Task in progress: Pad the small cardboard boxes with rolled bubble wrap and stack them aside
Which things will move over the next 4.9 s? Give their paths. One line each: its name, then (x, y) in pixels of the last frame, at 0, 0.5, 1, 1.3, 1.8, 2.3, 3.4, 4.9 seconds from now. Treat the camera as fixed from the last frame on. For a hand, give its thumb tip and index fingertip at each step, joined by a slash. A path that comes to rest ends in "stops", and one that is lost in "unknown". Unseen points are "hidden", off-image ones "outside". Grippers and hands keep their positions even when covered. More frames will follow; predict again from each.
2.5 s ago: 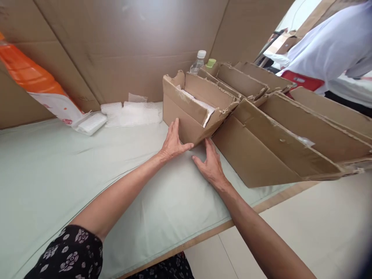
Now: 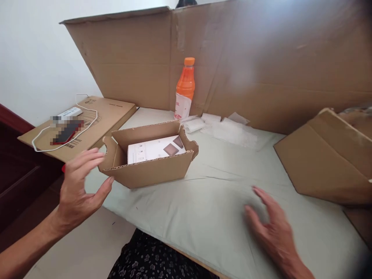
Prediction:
small open cardboard box with white product inside: (150, 157) (142, 146) (154, 138) (153, 138) (164, 136) (182, 135) stops
bubble wrap sheet: (193, 124) (193, 124) (206, 139) (216, 151) (222, 152) (221, 160) (230, 201) (217, 214)
left hand: (114, 175)/(107, 159) (142, 169)/(136, 161) (148, 161)/(141, 158) (148, 161)/(141, 158) (154, 157)/(148, 154) (160, 155)/(158, 151) (211, 232)/(215, 203) (198, 227)/(202, 207)
right hand: (253, 205)/(261, 186) (184, 182)/(184, 159) unknown

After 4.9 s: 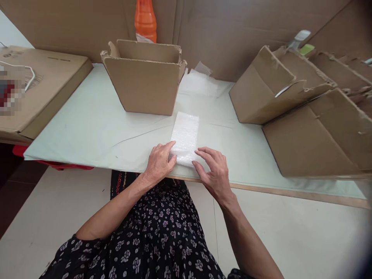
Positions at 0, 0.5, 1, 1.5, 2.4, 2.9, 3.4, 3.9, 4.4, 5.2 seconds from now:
small open cardboard box with white product inside: (146, 79) (146, 79) (146, 79) (146, 79) (146, 79) (151, 77) (151, 82) (148, 80) (183, 104) (159, 108)
bubble wrap sheet: (185, 139) (183, 143) (180, 148) (174, 148) (179, 164) (210, 148) (253, 127) (317, 95) stops
left hand: (173, 155)/(175, 142) (173, 154)/(175, 141) (172, 152)/(176, 140) (168, 153)/(158, 136) (164, 165)/(165, 142) (113, 68)/(115, 47) (112, 65)/(119, 60) (119, 92)/(110, 72) (148, 111)/(147, 96) (137, 122)/(134, 121)
right hand: (193, 160)/(191, 151) (191, 158)/(188, 149) (187, 156)/(184, 149) (180, 152)/(177, 147) (174, 153)/(174, 141) unknown

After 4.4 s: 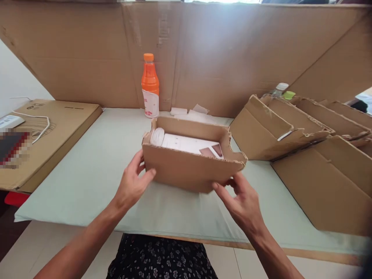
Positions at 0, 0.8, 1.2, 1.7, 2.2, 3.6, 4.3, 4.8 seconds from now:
small open cardboard box with white product inside: (189, 157) (164, 161) (302, 211) (339, 198) (317, 186) stops
left hand: (154, 166)/(151, 148) (142, 176)/(138, 170) (225, 183)/(225, 173) (280, 226)/(280, 194) outside/(271, 260) (160, 190)/(162, 177) (158, 188)/(159, 177) (155, 187)/(158, 178)
right hand: (213, 178)/(215, 170) (196, 195)/(203, 154) (288, 234)/(303, 223) (311, 231)/(357, 233) (280, 239)/(287, 227) (251, 232)/(242, 218) (248, 229)/(240, 215) (248, 228)/(240, 214)

